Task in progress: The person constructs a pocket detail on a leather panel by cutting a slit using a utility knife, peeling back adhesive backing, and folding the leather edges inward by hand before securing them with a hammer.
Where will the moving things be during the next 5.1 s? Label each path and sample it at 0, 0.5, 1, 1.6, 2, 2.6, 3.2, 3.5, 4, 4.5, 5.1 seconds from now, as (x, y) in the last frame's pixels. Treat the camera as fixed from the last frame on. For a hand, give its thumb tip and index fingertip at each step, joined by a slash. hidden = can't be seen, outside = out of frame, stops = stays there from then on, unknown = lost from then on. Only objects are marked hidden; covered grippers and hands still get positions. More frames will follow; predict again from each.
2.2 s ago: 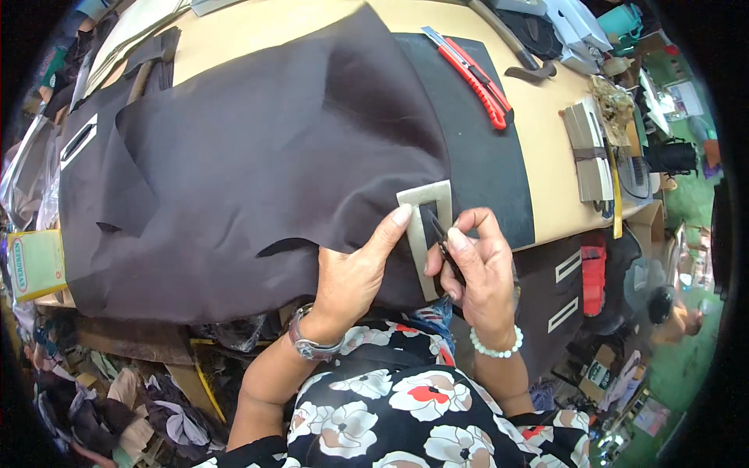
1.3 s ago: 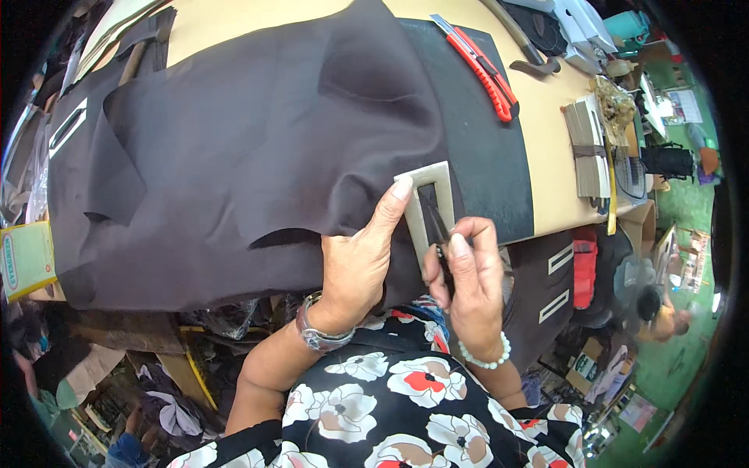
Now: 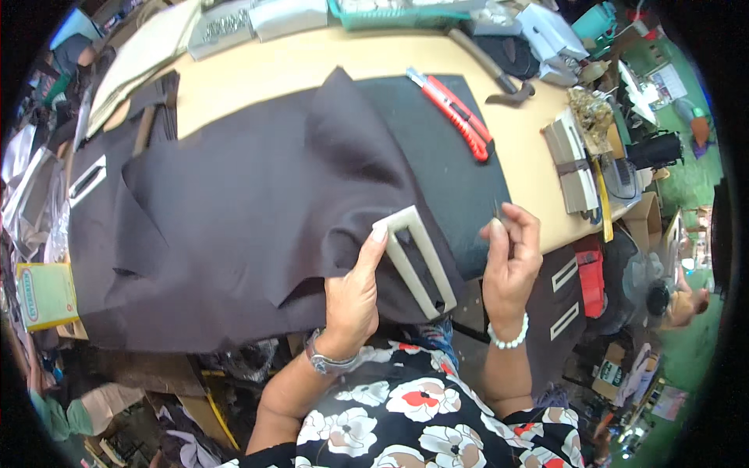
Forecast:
dark brown leather panel with white pocket frame: (269, 216) (246, 214) (233, 227) (212, 226) (222, 232) (221, 242) (218, 242) (206, 245) (194, 244) (190, 251) (170, 240)
left hand: (379, 232)/(377, 216) (384, 239)/(384, 223) (383, 248)/(388, 232) (315, 210)/(319, 195) (188, 294)/(158, 273) (352, 275)/(353, 264) (342, 276)/(359, 264) (332, 280)/(333, 269) (303, 280)/(284, 263) (292, 280)/(276, 261) (303, 291)/(253, 252)
right hand: (489, 227)/(499, 213) (417, 263)/(407, 245) (396, 217)/(405, 214) (408, 278)/(419, 238) (412, 259)/(404, 230) (404, 270)/(393, 255) (405, 264)/(406, 227) (382, 259)/(394, 204) (331, 260)/(329, 201) (310, 267)/(297, 201) (165, 122)/(171, 114)

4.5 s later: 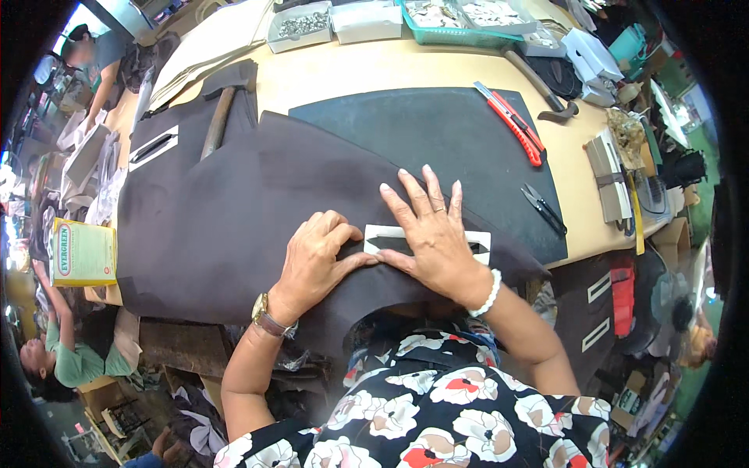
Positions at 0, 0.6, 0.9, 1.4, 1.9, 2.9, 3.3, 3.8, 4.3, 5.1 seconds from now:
dark brown leather panel with white pocket frame: (269, 220) (249, 207) (262, 128) (417, 78) (438, 129) (435, 131) (433, 136) (435, 134) stops
left hand: (366, 259)/(355, 238) (384, 263)/(348, 219) (420, 216)/(365, 160) (283, 207)/(300, 180) (411, 240)/(382, 196) stops
right hand: (383, 249)/(382, 185) (258, 98)/(261, 93) outside (569, 121)/(571, 129) (508, 205)/(535, 174) (492, 204)/(501, 177) (453, 182)/(457, 170) (451, 173)/(456, 161) (452, 175)/(457, 164) (475, 186)/(473, 172)

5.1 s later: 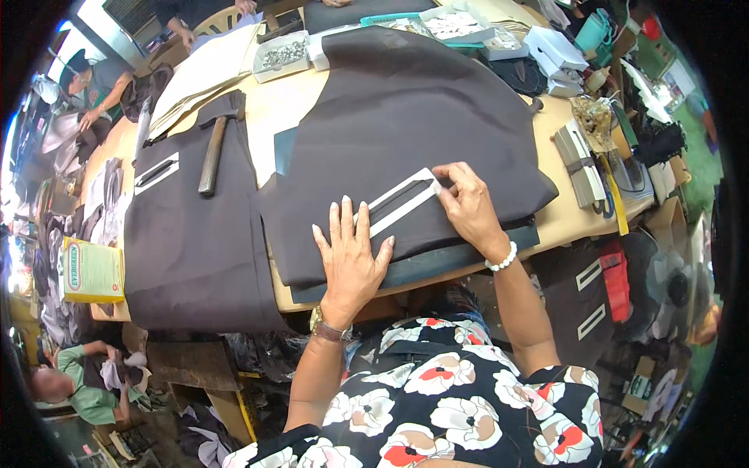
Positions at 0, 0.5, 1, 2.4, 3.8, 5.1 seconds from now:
dark brown leather panel with white pocket frame: (404, 143) (411, 149) (405, 144) (410, 148) (406, 160) (395, 173)
left hand: (385, 240)/(360, 206) (405, 218)/(398, 206) (407, 216)/(401, 214) (401, 235)/(394, 230) (376, 259)/(372, 253) (340, 276)/(308, 250)
right hand: (440, 187)/(437, 175) (431, 219)/(434, 195) (430, 217)/(434, 193) (430, 218)/(428, 190) (418, 214)/(413, 172) (394, 202)/(404, 161)

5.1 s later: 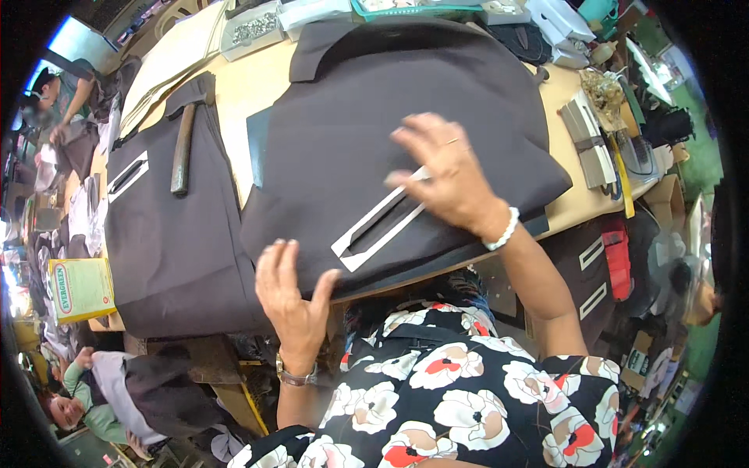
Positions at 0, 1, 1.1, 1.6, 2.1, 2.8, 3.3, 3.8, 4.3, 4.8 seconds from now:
dark brown leather panel with white pocket frame: (392, 152) (410, 126) (414, 123) (428, 117) (435, 126) (409, 132) (233, 207) (189, 389) (187, 252) (187, 225)
left hand: (334, 272)/(297, 245) (325, 277)/(293, 244) (323, 276)/(302, 243) (312, 275)/(276, 241) (301, 271)/(275, 238) (286, 269)/(262, 240) (130, 383)/(118, 380) (78, 400)/(74, 401) (107, 188)/(91, 187) (125, 172)/(112, 179)
right hand: (392, 187)/(401, 139) (466, 126)/(474, 105) (469, 120)/(473, 113) (430, 158)/(432, 138) (445, 178)/(451, 170) (461, 142)/(461, 116) (252, 337)/(203, 328) (117, 450)/(71, 431) (193, 154)/(185, 122) (203, 120)/(202, 101)

